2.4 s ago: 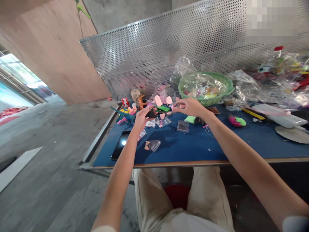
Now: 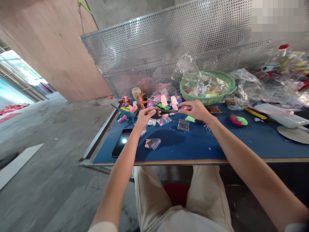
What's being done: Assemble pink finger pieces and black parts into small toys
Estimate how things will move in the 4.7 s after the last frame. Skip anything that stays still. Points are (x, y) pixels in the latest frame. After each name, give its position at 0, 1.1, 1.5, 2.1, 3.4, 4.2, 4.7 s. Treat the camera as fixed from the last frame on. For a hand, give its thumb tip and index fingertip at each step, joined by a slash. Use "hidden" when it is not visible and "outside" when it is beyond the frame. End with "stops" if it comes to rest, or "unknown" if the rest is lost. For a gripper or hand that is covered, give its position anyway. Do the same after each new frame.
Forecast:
left hand: (156, 111)/(158, 108) (155, 109)/(157, 109) (158, 111)/(159, 111) (158, 111)/(158, 112) (149, 105)/(152, 104) (160, 116)/(157, 104) (162, 119)/(162, 109)
right hand: (178, 110)/(177, 107) (176, 112)/(177, 105) (176, 112)/(177, 105) (176, 111)/(178, 105) (180, 107)/(181, 107) (184, 101)/(186, 110) (179, 109)/(184, 106)

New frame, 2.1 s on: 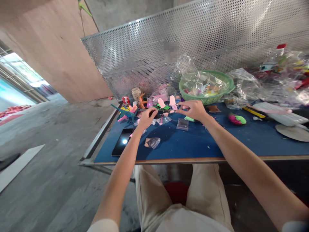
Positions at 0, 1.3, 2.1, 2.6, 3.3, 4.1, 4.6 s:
wire toy with pink finger pieces: (167, 108) (170, 104) (172, 106) (172, 109) (173, 113) stops
left hand: (157, 111)/(158, 111) (149, 105)/(152, 103) (159, 115)/(157, 104) (161, 118)/(161, 109) (160, 117)/(160, 108) (160, 111)/(161, 107) (158, 109)/(159, 108)
right hand: (175, 111)/(177, 105) (179, 106)/(180, 106) (182, 101)/(185, 109) (178, 109)/(183, 106) (180, 110)/(177, 101) (178, 107)/(180, 107) (176, 108)/(177, 110)

